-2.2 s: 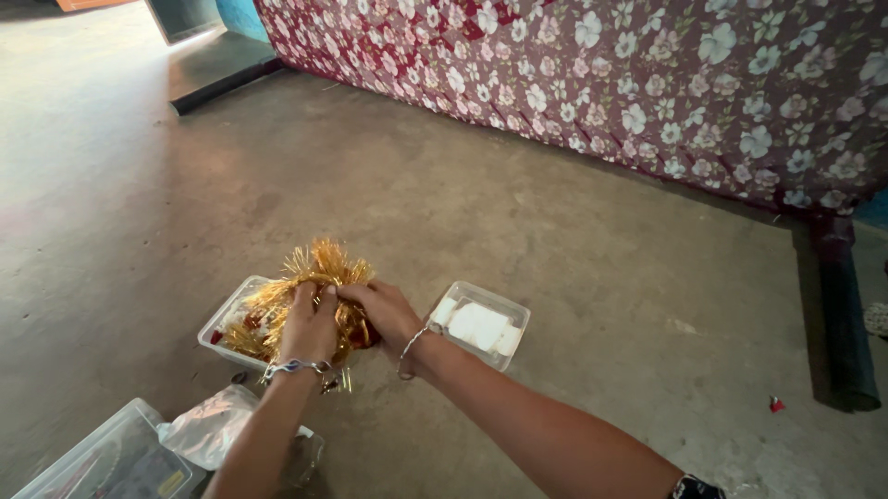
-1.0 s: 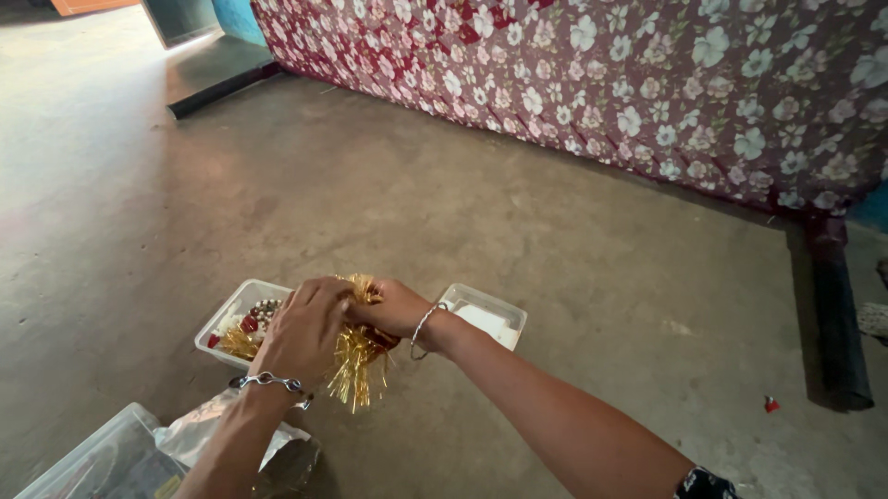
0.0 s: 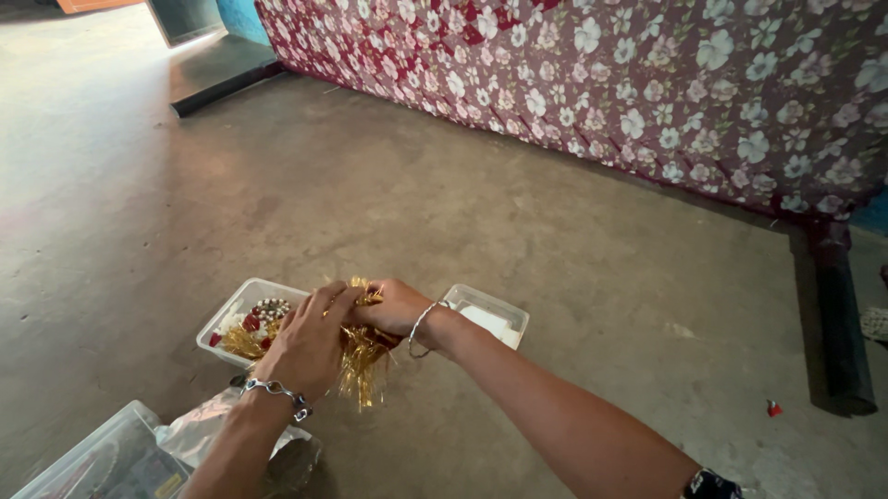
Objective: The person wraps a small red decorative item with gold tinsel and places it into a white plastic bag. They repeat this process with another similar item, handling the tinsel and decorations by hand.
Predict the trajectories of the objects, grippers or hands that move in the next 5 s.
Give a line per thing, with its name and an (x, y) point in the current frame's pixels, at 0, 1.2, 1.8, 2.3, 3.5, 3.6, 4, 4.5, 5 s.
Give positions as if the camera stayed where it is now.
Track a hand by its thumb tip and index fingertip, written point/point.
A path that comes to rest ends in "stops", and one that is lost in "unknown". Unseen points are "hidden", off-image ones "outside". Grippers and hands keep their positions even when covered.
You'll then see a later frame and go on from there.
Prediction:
gold tinsel garland with red and gold ornament: (359, 333) (356, 325) (337, 311) (353, 280) (360, 290) (353, 288) (347, 283) (335, 281) (310, 281)
left hand: (333, 339)/(356, 287) (322, 322)/(324, 302) (326, 292)/(318, 284) (333, 298)/(331, 298) (322, 297)/(351, 340) (318, 292)/(355, 324) (282, 292)/(276, 296) (316, 309)/(301, 298) (310, 323)/(286, 289)
right hand: (345, 312)/(343, 303) (340, 323)/(353, 309) (324, 273)/(316, 289) (359, 249)/(347, 257) (369, 249)/(368, 259) (366, 244)/(361, 248) (352, 241)/(365, 240) (349, 234)/(337, 239) (320, 241)/(306, 253)

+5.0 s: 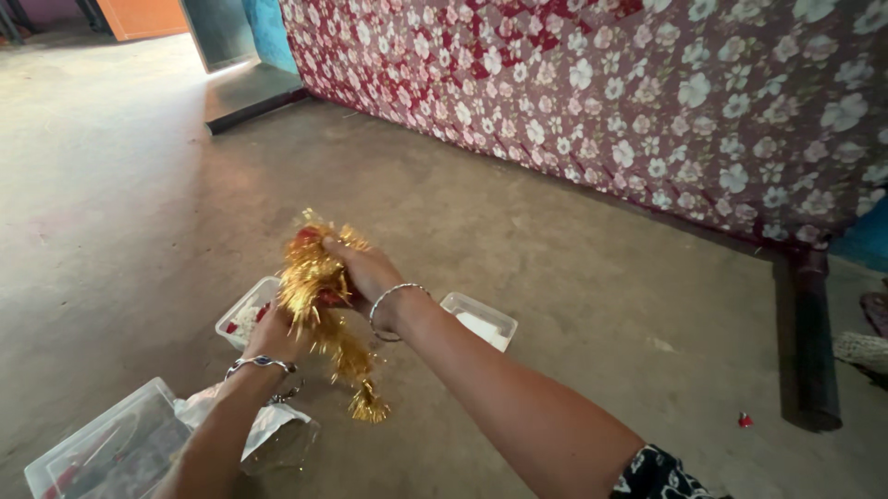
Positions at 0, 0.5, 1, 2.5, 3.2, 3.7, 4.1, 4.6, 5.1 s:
gold tinsel garland with red and gold ornament: (318, 277) (345, 272) (328, 269) (351, 284) (306, 290) (310, 296) (300, 323) (298, 313) (294, 321)
left hand: (315, 317)/(296, 286) (328, 304)/(324, 316) (335, 315)/(337, 304) (346, 289)/(363, 323) (298, 283)/(307, 288) (293, 279)/(324, 284) (269, 293)/(300, 293) (261, 279)/(303, 267) (267, 275)/(302, 253)
right hand: (329, 240)/(316, 250) (366, 232)/(393, 230) (334, 256)/(351, 240) (353, 279)/(358, 278) (334, 307)/(341, 279) (331, 306)/(333, 282) (301, 307)/(302, 288) (304, 306)/(306, 316) (303, 306)/(295, 318)

